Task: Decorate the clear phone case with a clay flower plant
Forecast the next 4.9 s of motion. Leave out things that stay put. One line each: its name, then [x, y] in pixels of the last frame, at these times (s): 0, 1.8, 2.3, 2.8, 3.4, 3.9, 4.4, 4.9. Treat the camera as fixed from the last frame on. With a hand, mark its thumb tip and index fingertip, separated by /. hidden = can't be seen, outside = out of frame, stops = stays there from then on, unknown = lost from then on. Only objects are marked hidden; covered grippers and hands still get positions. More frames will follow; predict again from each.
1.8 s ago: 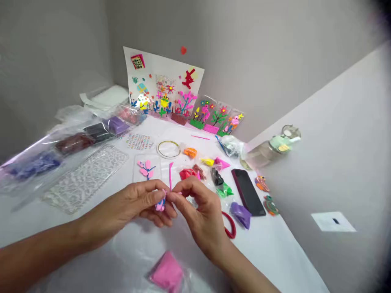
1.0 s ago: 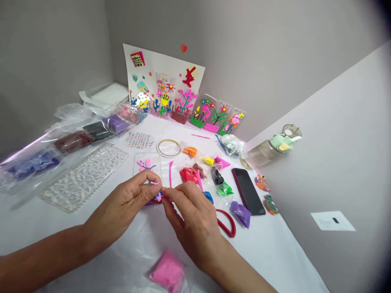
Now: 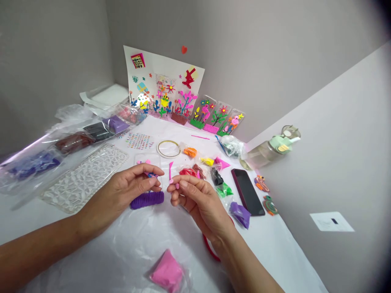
pink and blue marbled clay lump: [151, 175] [160, 196] [138, 213] [127, 187] stops
small marbled clay petal: [177, 186] [187, 178] [166, 155] [159, 164] [157, 167] [156, 165] [154, 164] hidden
left hand: [160, 176]/[161, 173] [170, 207]/[168, 204] [159, 217]/[146, 236] [138, 183]/[130, 197] [138, 186]/[132, 197] stops
right hand: [177, 180]/[172, 181] [181, 180]/[182, 178] [163, 153]/[167, 160] [158, 166]/[158, 165] [158, 168]/[155, 166] [162, 167]/[157, 165] [163, 174]/[155, 176] [158, 180]/[151, 178]

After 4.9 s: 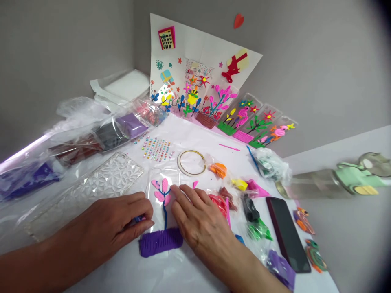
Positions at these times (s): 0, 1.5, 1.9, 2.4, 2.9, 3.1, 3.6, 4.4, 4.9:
pink and blue marbled clay lump: [139, 219] [128, 248] hidden hidden hidden hidden hidden hidden hidden
clear phone case with pink clay flower and purple base: [162, 212] [157, 271] [157, 253] [158, 248] [159, 246] stops
pink plastic sculpting tool: [194, 215] [194, 215] [197, 197] [213, 213] [199, 203] [202, 201] [198, 207] [195, 208] [198, 204]
left hand: [151, 220]/[145, 228] [152, 272]/[129, 273] [142, 202]/[148, 199] [147, 219]/[146, 199] [148, 226]/[142, 205] [149, 225]/[141, 208] [147, 219]/[140, 209] stops
right hand: [177, 213]/[168, 205] [228, 257]/[223, 272] [193, 210]/[191, 210] [200, 203]/[196, 211] [200, 203]/[188, 210] [202, 201]/[192, 203] [194, 205]/[189, 224] [190, 205]/[182, 218] [191, 201]/[185, 217]

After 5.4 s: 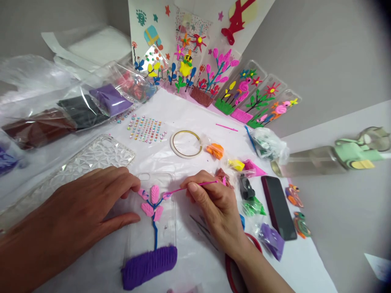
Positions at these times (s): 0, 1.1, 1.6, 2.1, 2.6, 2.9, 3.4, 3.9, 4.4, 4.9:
pink plastic sculpting tool: [191, 186] [185, 207] [178, 210] [172, 216] [173, 219] [191, 203] [190, 203] [191, 204] [191, 202] [190, 201]
right hand: [187, 182]/[180, 193] [181, 208]/[172, 211] [181, 210]/[168, 215] [176, 218]/[163, 221] [176, 223]/[161, 223] [192, 204]/[181, 205] [191, 203]/[186, 210] [194, 203]/[188, 213] [195, 205]/[187, 212] [196, 202]/[187, 210]

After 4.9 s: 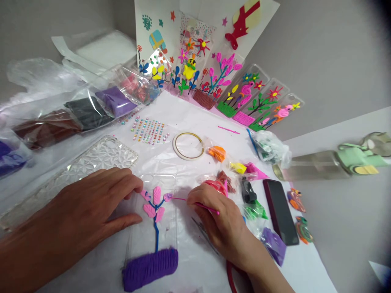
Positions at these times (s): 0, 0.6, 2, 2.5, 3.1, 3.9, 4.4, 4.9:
pink plastic sculpting tool: [194, 203] [197, 200] [154, 212] [167, 211] [166, 214] [162, 211] stops
right hand: [198, 204]/[189, 212] [200, 201]/[195, 209] [159, 212]/[144, 223] [170, 212]/[155, 218] [168, 216]/[153, 223] [164, 215]/[150, 216] [162, 213]/[151, 218] [163, 212]/[151, 223]

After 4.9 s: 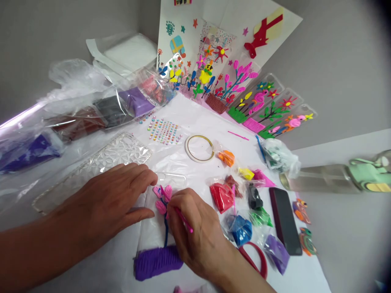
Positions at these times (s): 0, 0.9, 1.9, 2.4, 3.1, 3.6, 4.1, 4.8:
left hand: [153, 205]/[153, 189] [153, 206]/[153, 190] [152, 205]/[152, 192] [151, 203]/[156, 180] [154, 204]/[158, 175] [156, 200]/[157, 176] stops
right hand: [176, 210]/[167, 219] [175, 214]/[164, 222] [173, 208]/[162, 216] [176, 208]/[163, 208] [172, 209]/[160, 216] [175, 209]/[163, 218] [180, 211]/[165, 221] [176, 209]/[161, 213]

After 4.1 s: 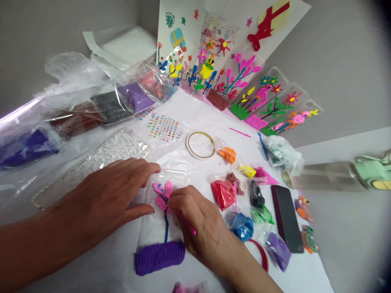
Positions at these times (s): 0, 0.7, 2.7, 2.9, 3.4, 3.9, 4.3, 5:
pink plastic sculpting tool: [178, 212] [176, 208] [170, 205] [168, 208] [166, 208] [171, 204] [206, 189] outside
left hand: [152, 202]/[157, 175] [154, 203]/[158, 175] [159, 207]/[156, 177] [159, 206]/[157, 175] [158, 203]/[157, 175] [159, 205]/[159, 176] [158, 203]/[158, 177] [148, 198]/[151, 165]
right hand: [180, 208]/[165, 217] [177, 205]/[161, 210] [170, 203]/[160, 211] [166, 206]/[159, 215] [164, 206]/[156, 212] [169, 203]/[159, 209] [198, 188]/[196, 193] outside/[300, 286]

